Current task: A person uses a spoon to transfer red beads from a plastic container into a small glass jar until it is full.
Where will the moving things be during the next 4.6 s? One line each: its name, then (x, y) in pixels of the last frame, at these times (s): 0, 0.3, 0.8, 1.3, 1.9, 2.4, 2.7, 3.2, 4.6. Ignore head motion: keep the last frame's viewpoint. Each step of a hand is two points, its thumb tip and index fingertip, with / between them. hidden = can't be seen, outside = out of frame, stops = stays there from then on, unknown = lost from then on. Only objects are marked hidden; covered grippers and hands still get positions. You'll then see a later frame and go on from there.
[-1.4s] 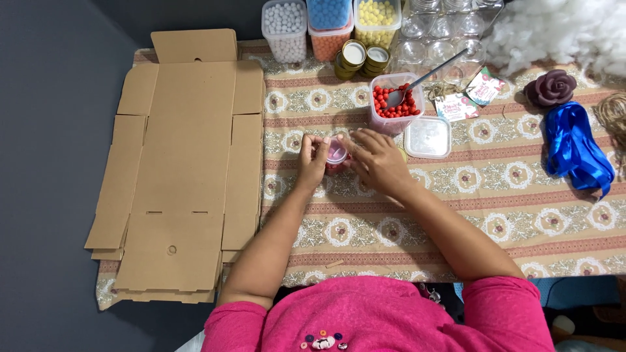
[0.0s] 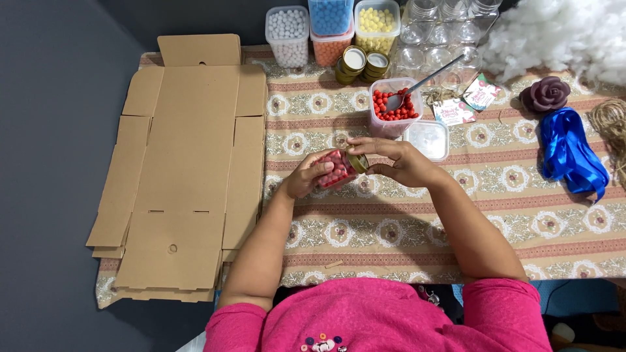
small glass jar of red beads: (335, 169) (335, 160) (335, 154) (337, 155) (346, 162) (353, 160) (445, 147) (476, 119) (473, 109)
gold jar lid: (358, 160) (358, 152) (361, 153) (361, 153) (368, 156) (373, 152) (462, 134) (491, 107) (488, 97)
left hand: (336, 164)/(349, 148) (347, 183)/(341, 140) (346, 181)/(334, 140) (347, 177)/(336, 140) (356, 183)/(349, 145) (356, 186)/(342, 137) (337, 158)/(335, 137) (336, 158)/(337, 142) (329, 160)/(329, 144)
right hand: (364, 171)/(348, 150) (359, 165)/(358, 142) (361, 157)/(358, 144) (361, 148)/(362, 152) (364, 159)/(365, 144) (364, 160)/(373, 147) (439, 147)/(456, 139) (479, 116)/(488, 92) (353, 67)/(353, 63)

